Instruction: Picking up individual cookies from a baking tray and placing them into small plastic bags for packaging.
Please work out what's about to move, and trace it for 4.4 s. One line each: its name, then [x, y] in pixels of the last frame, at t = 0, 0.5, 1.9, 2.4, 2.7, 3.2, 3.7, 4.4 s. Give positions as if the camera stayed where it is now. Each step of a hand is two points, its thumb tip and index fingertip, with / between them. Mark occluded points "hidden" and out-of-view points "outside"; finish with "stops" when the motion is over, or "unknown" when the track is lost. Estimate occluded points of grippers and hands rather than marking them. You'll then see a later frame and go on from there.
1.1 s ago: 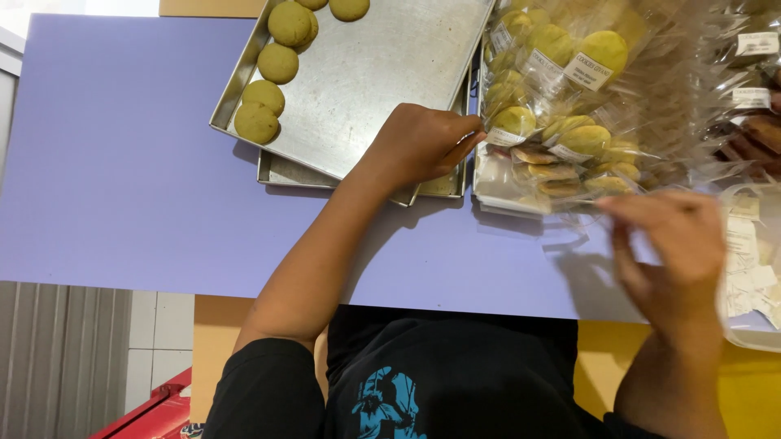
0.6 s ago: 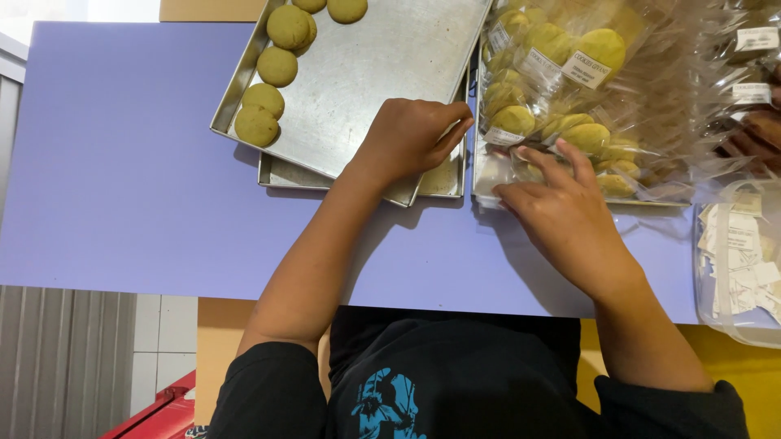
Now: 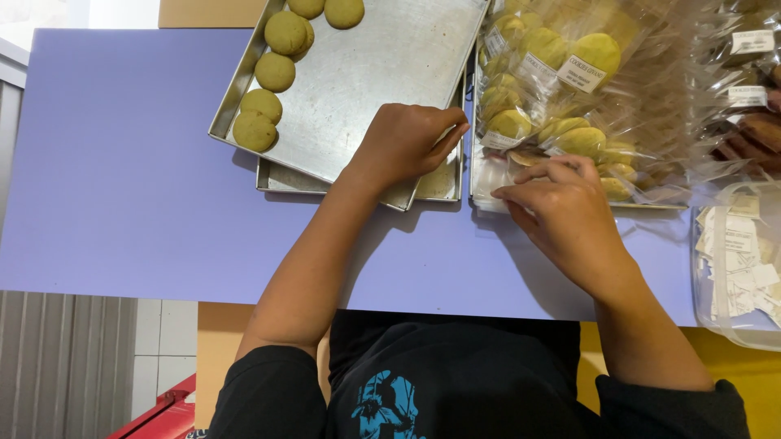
empty clear plastic bag: [492, 180] [492, 184] [449, 113] [465, 83] [460, 99] [473, 113] [470, 119] [455, 134]
left hand: [461, 127]/[453, 131] [459, 129]/[464, 122] [422, 84]/[459, 134] [454, 96]/[476, 122] [461, 108]/[472, 136] [468, 124]/[475, 149] [471, 125]/[461, 152] [444, 99]/[442, 151]
right hand: [508, 203]/[499, 196] [503, 209]/[510, 205] [467, 108]/[455, 133] [489, 89]/[499, 71] [470, 102]/[472, 77] [477, 112]/[479, 111] [474, 126]/[478, 127] [480, 141]/[467, 136]

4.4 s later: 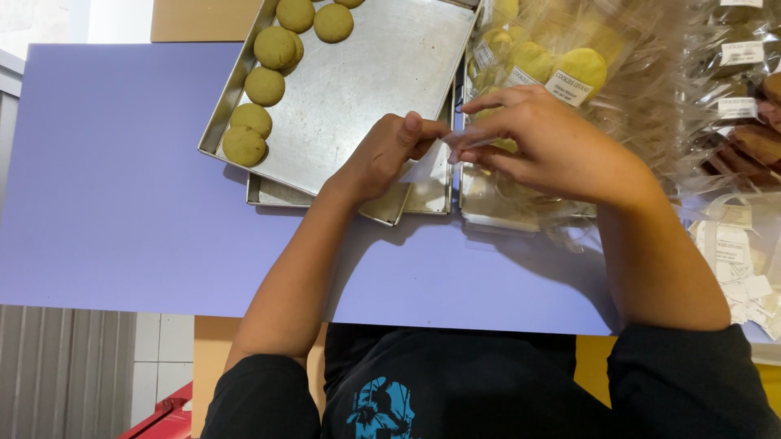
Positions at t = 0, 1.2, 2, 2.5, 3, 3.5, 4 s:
empty clear plastic bag: [432, 159] [439, 150] [440, 137] [410, 80] [406, 75] [412, 74] [418, 77]
left hand: [425, 120]/[427, 168] [441, 124]/[443, 157] [440, 120]/[441, 150] [384, 78]/[413, 120] [374, 77]/[400, 120] [381, 78]/[404, 124] [388, 84]/[407, 126]
right hand: [464, 159]/[451, 153] [446, 168]/[451, 156] [460, 153]/[450, 147] unknown

